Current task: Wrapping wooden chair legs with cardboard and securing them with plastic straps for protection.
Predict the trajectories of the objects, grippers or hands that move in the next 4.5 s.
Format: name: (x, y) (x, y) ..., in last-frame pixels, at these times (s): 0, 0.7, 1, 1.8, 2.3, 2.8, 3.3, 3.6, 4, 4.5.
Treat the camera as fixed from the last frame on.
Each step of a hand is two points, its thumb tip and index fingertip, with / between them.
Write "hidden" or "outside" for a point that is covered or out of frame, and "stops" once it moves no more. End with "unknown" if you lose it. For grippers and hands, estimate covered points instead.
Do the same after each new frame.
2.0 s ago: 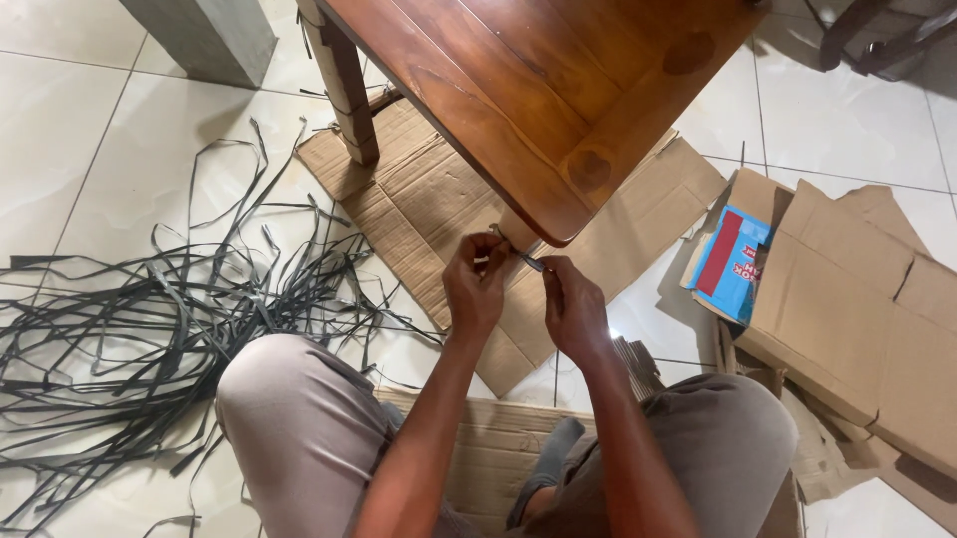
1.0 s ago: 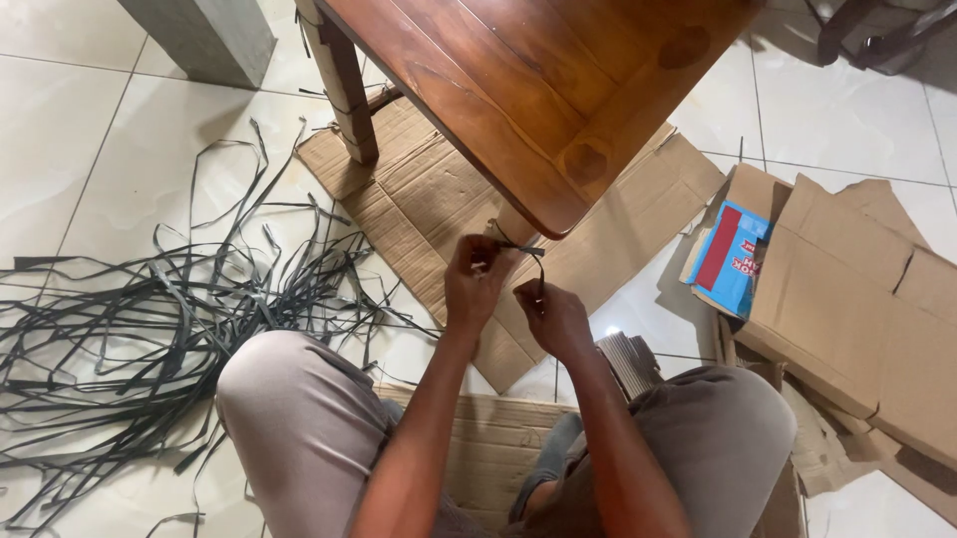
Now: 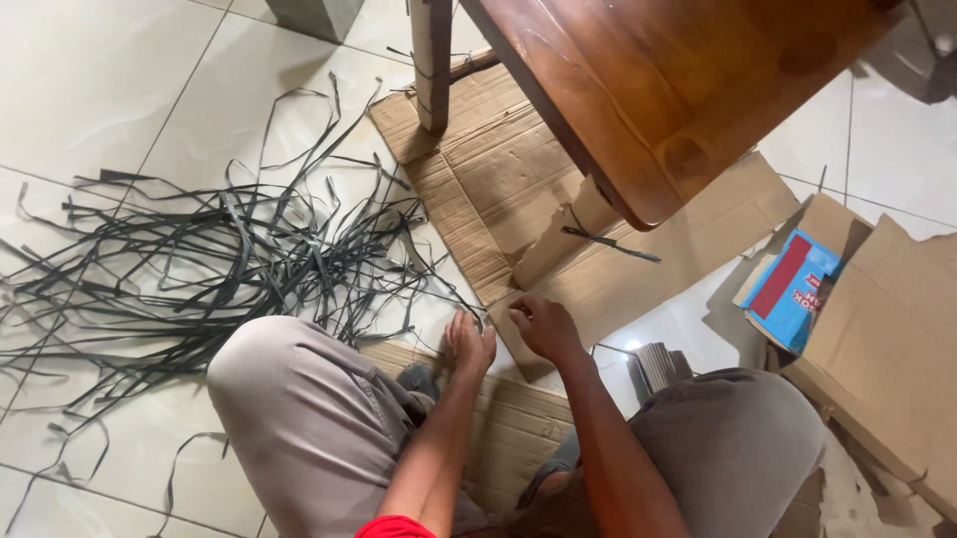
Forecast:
black plastic strap: (473, 311) (446, 302) (461, 311) (522, 292) (582, 287) (566, 215) (532, 236) (533, 243) (543, 259) (544, 276)
left hand: (490, 333)/(472, 320) (418, 307)/(406, 300) (440, 287)/(438, 276) (510, 273)/(508, 262) (542, 242)/(546, 229) (561, 201)/(569, 207) (530, 227)/(538, 223) (526, 248)/(522, 249) (545, 277)/(544, 276) (553, 287)/(550, 290)
right hand: (514, 312)/(513, 310) (481, 345)/(481, 340) (486, 337)/(488, 332) (537, 295)/(539, 304) (627, 278)/(625, 277) (593, 242)/(588, 251) (589, 259)/(586, 255) (591, 257)/(591, 263) (579, 282)/(576, 287) (548, 309)/(542, 305)

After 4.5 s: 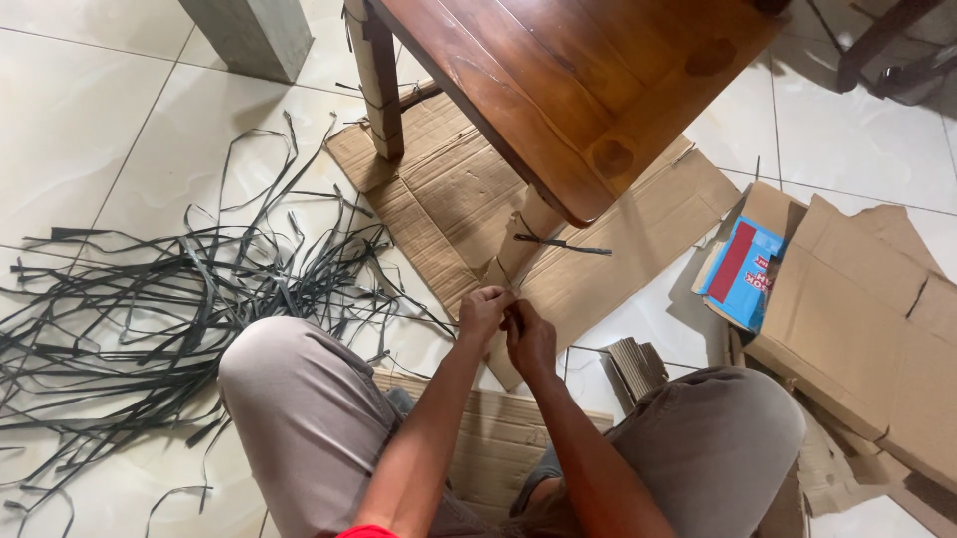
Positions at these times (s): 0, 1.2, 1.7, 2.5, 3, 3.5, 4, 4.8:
black plastic strap: (505, 287) (509, 288) (509, 284) (509, 282) (511, 278) (506, 282) (507, 266) (512, 274)
left hand: (516, 297)/(514, 299) (504, 303)/(506, 294) (508, 294)/(506, 291) (492, 272)/(506, 274) (497, 270)/(509, 275) (506, 292)/(503, 284) (497, 270)/(491, 271) (501, 279)/(507, 280)
right hand: (513, 318)/(506, 314) (520, 288)/(519, 288) (520, 291)/(512, 280) (519, 286)/(518, 286) (521, 287)/(517, 282) (514, 294)/(509, 284) (531, 283)/(537, 281) (528, 293)/(521, 287)

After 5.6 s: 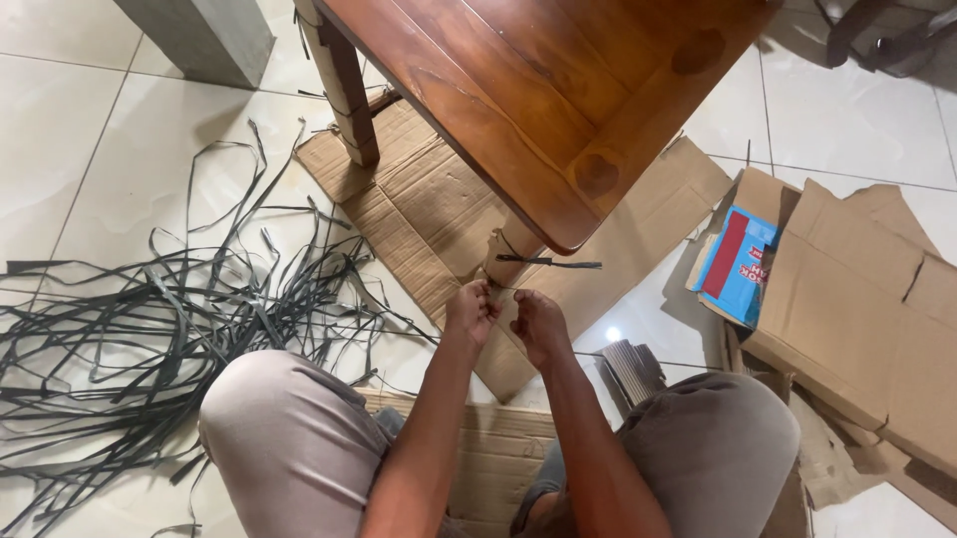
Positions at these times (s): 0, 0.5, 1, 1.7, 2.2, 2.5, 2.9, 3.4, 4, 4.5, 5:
left hand: (484, 285)/(485, 287) (488, 309)/(497, 312) (481, 298)/(469, 292) (487, 287)/(485, 287) (499, 292)/(491, 291) (496, 291)/(491, 291) (496, 293)/(492, 290) (499, 296)/(494, 289) (504, 295)/(503, 287) stops
right hand: (526, 295)/(517, 295) (527, 301)/(518, 302) (519, 308)/(512, 308) (520, 316)/(510, 313) (518, 319)/(508, 318) (520, 319)/(508, 318) (525, 318)/(512, 321) (526, 313)/(513, 298) (512, 308)/(505, 303) stops

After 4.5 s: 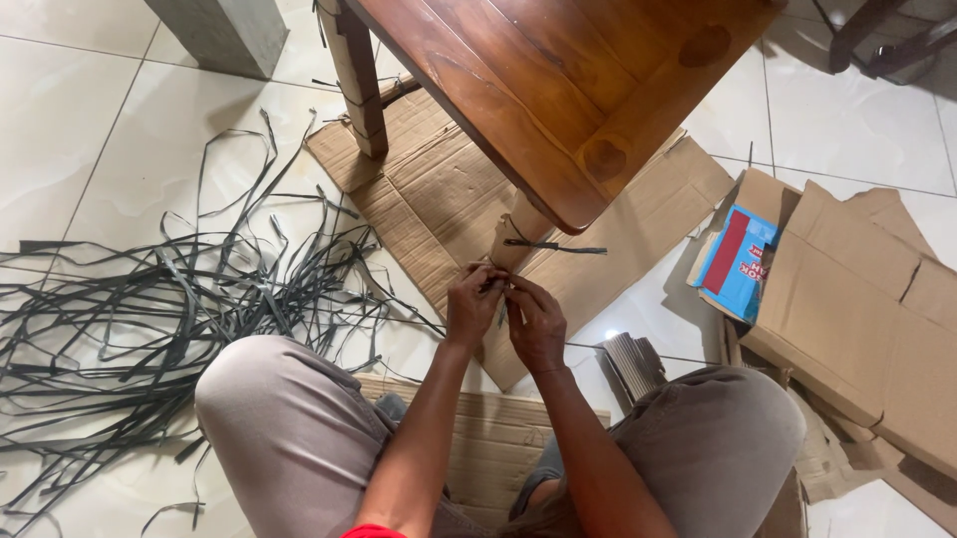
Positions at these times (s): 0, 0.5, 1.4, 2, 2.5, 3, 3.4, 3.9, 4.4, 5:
right hand: (512, 298)/(505, 296) (510, 299)/(501, 297) (515, 302)/(512, 296) (509, 302)/(501, 302) (515, 290)/(522, 288) (511, 293)/(508, 287) (510, 289)/(507, 282) (508, 289)/(507, 285) (518, 295)/(525, 301) (509, 309)/(516, 316)

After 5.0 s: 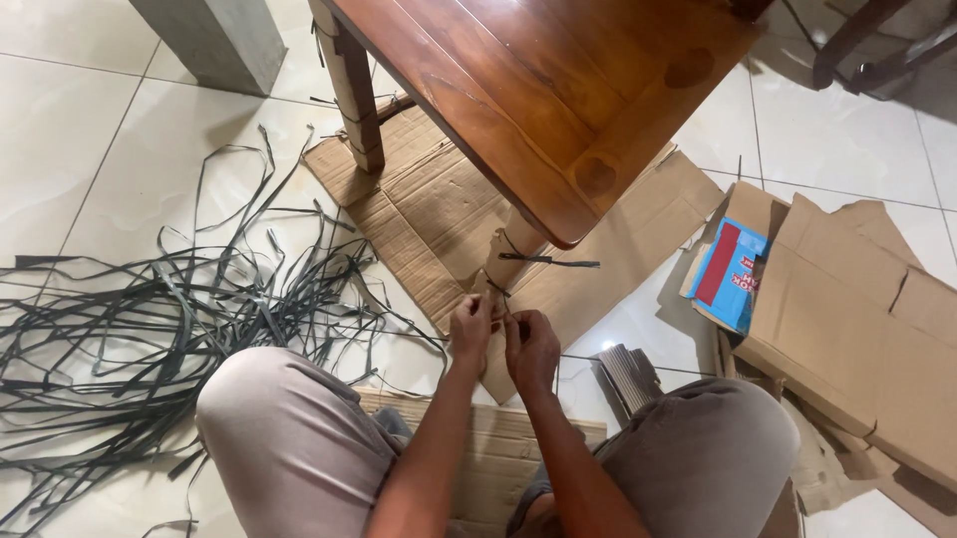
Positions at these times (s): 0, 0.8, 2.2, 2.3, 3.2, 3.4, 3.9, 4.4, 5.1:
black plastic strap: hidden hidden hidden hidden hidden hidden (298, 350) (363, 334) (424, 333)
left hand: (495, 298)/(495, 302) (503, 298)/(506, 299) (472, 324)/(471, 319) (464, 330)/(460, 326) (380, 383)/(365, 377) (354, 375)/(347, 368) (315, 371)/(312, 361) (333, 313)/(319, 307) (423, 321)/(419, 319)
right hand: (508, 318)/(514, 325) (506, 333)/(506, 333) (481, 362)/(483, 363) (474, 364)/(474, 368) (394, 405)/(399, 402) (391, 406)/(396, 402) (394, 399)/(399, 396) (397, 357)/(399, 358) (438, 343)/(442, 352)

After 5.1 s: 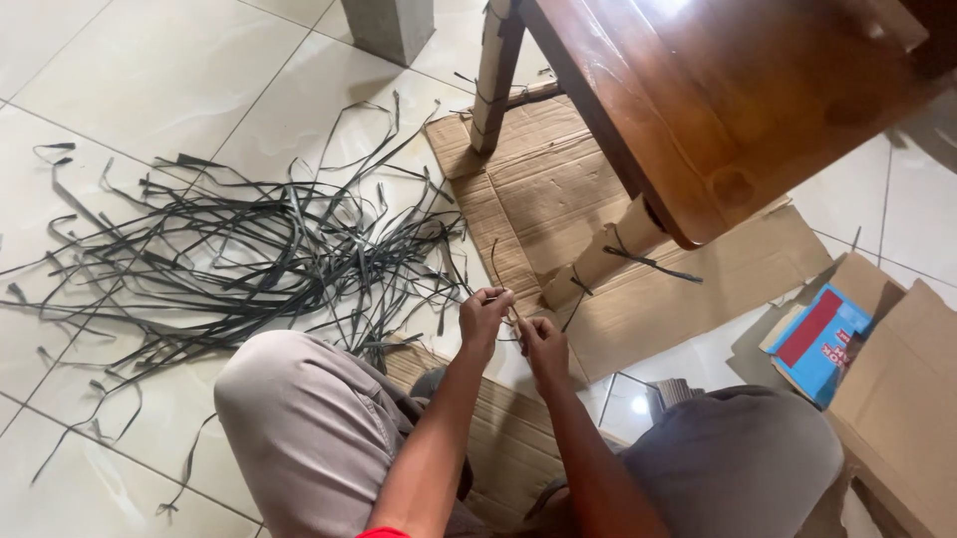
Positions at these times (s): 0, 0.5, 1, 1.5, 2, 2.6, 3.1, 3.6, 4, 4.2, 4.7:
black plastic strap: (510, 306) (588, 318) (597, 303) (581, 298) (570, 304) (573, 318) (573, 320) (568, 311) stops
left hand: (513, 294)/(508, 292) (559, 282)/(553, 274) (566, 250)/(581, 258) (582, 246)/(588, 255) (555, 286)/(550, 286) (570, 312)/(570, 307) (571, 317)/(572, 314) (565, 320)/(566, 315) (563, 309)/(568, 297) (562, 307)/(568, 276) (565, 301)/(570, 276)
right hand: (520, 319)/(520, 329) (619, 359)/(620, 367) (631, 304)/(628, 307) (608, 293)/(602, 289) (606, 302)/(600, 305) (587, 325)/(582, 330) (571, 335)/(573, 331) (578, 307)/(580, 308) (575, 304)/(577, 312) (576, 304)/(581, 309) (573, 314)/(579, 312)

